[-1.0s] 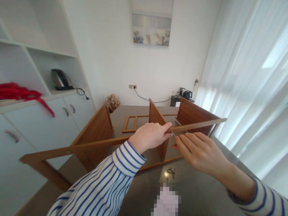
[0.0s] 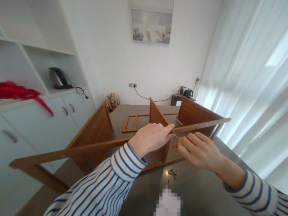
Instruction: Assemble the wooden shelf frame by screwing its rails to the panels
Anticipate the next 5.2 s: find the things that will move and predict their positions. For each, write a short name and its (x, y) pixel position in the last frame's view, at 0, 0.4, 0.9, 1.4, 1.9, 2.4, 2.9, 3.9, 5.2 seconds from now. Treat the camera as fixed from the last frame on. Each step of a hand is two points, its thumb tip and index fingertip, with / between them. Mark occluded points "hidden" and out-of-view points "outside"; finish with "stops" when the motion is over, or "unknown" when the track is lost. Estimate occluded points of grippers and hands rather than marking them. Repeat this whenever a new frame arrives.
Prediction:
wooden shelf frame with three panels: (158, 119) (157, 119) (157, 119) (157, 118) (157, 118) (158, 118) (161, 127) stops
metal hex key: (176, 136) (176, 136) (175, 136) (177, 138) (178, 138) (181, 158) (191, 171) (178, 169) (174, 167)
left hand: (173, 136)/(173, 127) (174, 135)/(172, 126) (174, 136)/(172, 128) (174, 137)/(172, 127) (174, 138)/(172, 127) (173, 137)/(172, 125) (161, 169)/(154, 164) (165, 167)/(160, 166) (166, 168)/(160, 168)
right hand: (177, 148)/(182, 147) (176, 148)/(182, 147) (176, 151)/(180, 147) (183, 150)/(180, 144) (183, 151)/(183, 152) (187, 169)/(190, 173) (195, 177)/(193, 180) (182, 175)/(181, 173) (178, 178)/(176, 175)

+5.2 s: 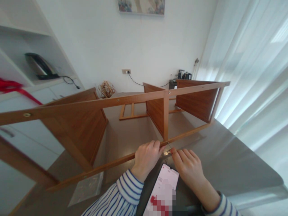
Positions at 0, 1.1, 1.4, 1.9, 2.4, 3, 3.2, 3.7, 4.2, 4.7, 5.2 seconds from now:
metal hex key: (170, 146) (171, 147) (171, 147) (171, 147) (171, 146) (171, 145) (172, 146) (184, 151) (188, 161) (190, 161) (189, 164)
left hand: (163, 148)/(157, 148) (164, 148)/(158, 149) (163, 148)/(158, 149) (163, 147)/(158, 149) (165, 146)/(159, 147) (166, 145)/(160, 147) (165, 145)/(160, 146) (163, 142)/(159, 145) (167, 137)/(163, 139) (171, 136)/(167, 138) (148, 161)/(147, 147)
right hand: (175, 155)/(172, 153) (175, 154)/(175, 159) (174, 154)/(175, 159) (172, 153)/(175, 159) (175, 154)/(177, 159) (179, 154)/(176, 157) (179, 156)/(176, 159) (190, 158)/(194, 164) (194, 167)/(197, 174) (198, 169)/(196, 174) (196, 175)/(193, 171)

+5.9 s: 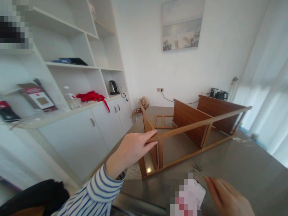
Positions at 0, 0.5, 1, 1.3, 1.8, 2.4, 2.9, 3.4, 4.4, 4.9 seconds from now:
wooden shelf frame with three panels: (189, 124) (188, 123) (186, 122) (185, 121) (184, 121) (182, 120) stops
metal hex key: (202, 176) (180, 161) (167, 145) (166, 145) (163, 144) (163, 143) (163, 142) (165, 145) (163, 142) (162, 142)
left hand: (156, 142)/(156, 132) (161, 144)/(163, 136) (161, 143)/(163, 142) (160, 142)/(163, 143) (161, 142)/(161, 145) (161, 142)/(161, 145) (160, 141)/(160, 146) (160, 142)/(161, 146) (160, 142)/(164, 144) (160, 141)/(160, 146)
right hand: (209, 188)/(208, 186) (188, 169)/(191, 178) (172, 151)/(176, 163) (172, 150)/(175, 162) (169, 152)/(170, 160) (166, 150)/(168, 161) (166, 147)/(168, 158) (167, 152)/(169, 155) (174, 162)/(167, 149) (172, 158)/(166, 149)

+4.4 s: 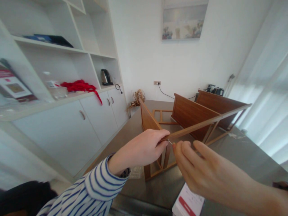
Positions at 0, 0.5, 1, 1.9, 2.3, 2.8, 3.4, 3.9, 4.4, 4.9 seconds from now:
left hand: (168, 142)/(171, 144) (167, 142)/(166, 147) (167, 142)/(166, 147) (168, 142)/(167, 147) (167, 142)/(167, 146) (167, 144)/(168, 146) (168, 143)/(162, 139) (167, 143)/(164, 139) stops
right hand: (186, 167)/(175, 151) (183, 163)/(174, 151) (182, 158)/(174, 149) (178, 156)/(173, 146) (178, 156)/(172, 146) (177, 155)/(172, 147) (179, 154)/(171, 147) (176, 153)/(170, 148) (173, 152)/(170, 150) (173, 151)/(170, 151)

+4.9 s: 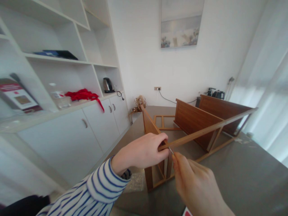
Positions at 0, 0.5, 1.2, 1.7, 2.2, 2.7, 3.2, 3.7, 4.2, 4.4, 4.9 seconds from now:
wooden shelf frame with three panels: (195, 125) (195, 125) (200, 128) (205, 129) (199, 126) (202, 124) (207, 122) (210, 123) stops
metal hex key: (171, 152) (172, 152) (205, 178) (208, 187) (204, 187) (194, 188) (185, 178) stops
left hand: (168, 151)/(167, 150) (168, 150)/(166, 150) (175, 151)/(170, 150) (160, 161)/(150, 141) (155, 185)/(153, 185) (158, 182)/(156, 183) (164, 175)/(161, 175) (166, 174)/(162, 175) stops
right hand: (176, 161)/(173, 162) (179, 163)/(175, 160) (213, 194)/(207, 185) (219, 202)/(212, 192) (215, 203)/(209, 194) (202, 200)/(196, 192) (191, 190)/(188, 185) (190, 189)/(187, 184) (195, 193)/(186, 182) (194, 192)/(186, 182) (189, 188)/(185, 186)

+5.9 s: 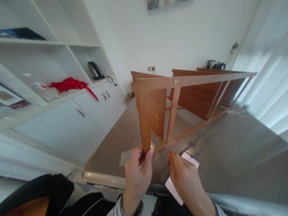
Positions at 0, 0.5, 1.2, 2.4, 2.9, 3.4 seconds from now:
wooden shelf frame with three panels: (194, 95) (194, 96) (195, 96) (193, 95) (188, 87) (184, 80)
metal hex key: (167, 150) (167, 150) hidden (219, 159) stops
left hand: (151, 151)/(149, 151) (150, 152)/(148, 152) (150, 150)/(146, 150) (145, 147)/(142, 146) (129, 133)/(128, 133) (140, 132)/(131, 124)
right hand: (171, 158)/(168, 160) (170, 158)/(167, 158) (210, 161)/(208, 157) (203, 109)/(206, 110) (202, 97)/(204, 99) (201, 80)/(206, 82)

